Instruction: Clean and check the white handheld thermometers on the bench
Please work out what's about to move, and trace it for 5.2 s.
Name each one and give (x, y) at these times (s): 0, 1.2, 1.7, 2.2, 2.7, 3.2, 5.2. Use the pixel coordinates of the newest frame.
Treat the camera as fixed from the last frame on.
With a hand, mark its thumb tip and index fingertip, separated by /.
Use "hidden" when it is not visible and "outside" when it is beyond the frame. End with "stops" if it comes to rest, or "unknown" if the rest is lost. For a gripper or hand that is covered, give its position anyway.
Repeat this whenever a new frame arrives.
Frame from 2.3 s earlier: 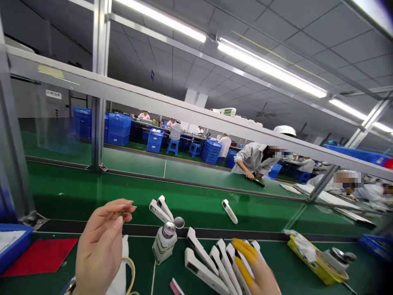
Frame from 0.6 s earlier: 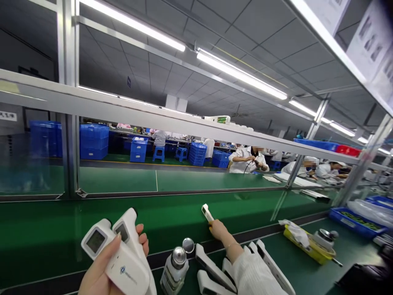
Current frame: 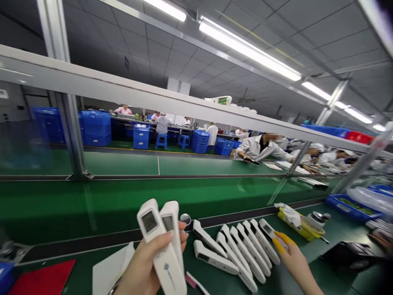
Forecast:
white handheld thermometer: (161, 248) (187, 246) (187, 247) (184, 245) (184, 245) (184, 251) (170, 252)
white handheld thermometer: (174, 238) (199, 239) (198, 240) (194, 239) (194, 243) (190, 246) (172, 248)
small white brush with pink bristles: (198, 284) hidden hidden hidden hidden hidden outside
left hand: (177, 231)/(177, 222) (170, 222)/(200, 227) (171, 221)/(200, 226) (181, 231)/(189, 222) (191, 237)/(184, 219) (197, 243)/(194, 230) (181, 225)/(194, 224)

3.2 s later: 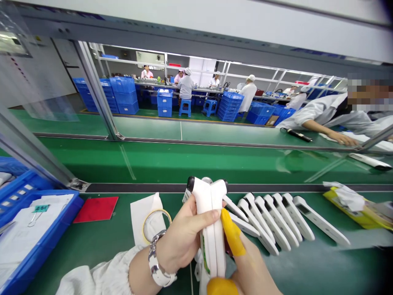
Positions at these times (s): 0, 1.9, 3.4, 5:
white handheld thermometer: (206, 229) (203, 233) (201, 208) (203, 216)
white handheld thermometer: (218, 229) (216, 237) (220, 208) (224, 216)
small white brush with pink bristles: hidden (227, 293) (270, 265) hidden
left hand: (221, 209)/(218, 195) (203, 188)/(218, 189) (204, 193)/(206, 182) (211, 206)/(204, 178)
right hand: (213, 270)/(212, 231) (256, 292)/(242, 290) (226, 216)/(218, 195) (226, 227)/(220, 209)

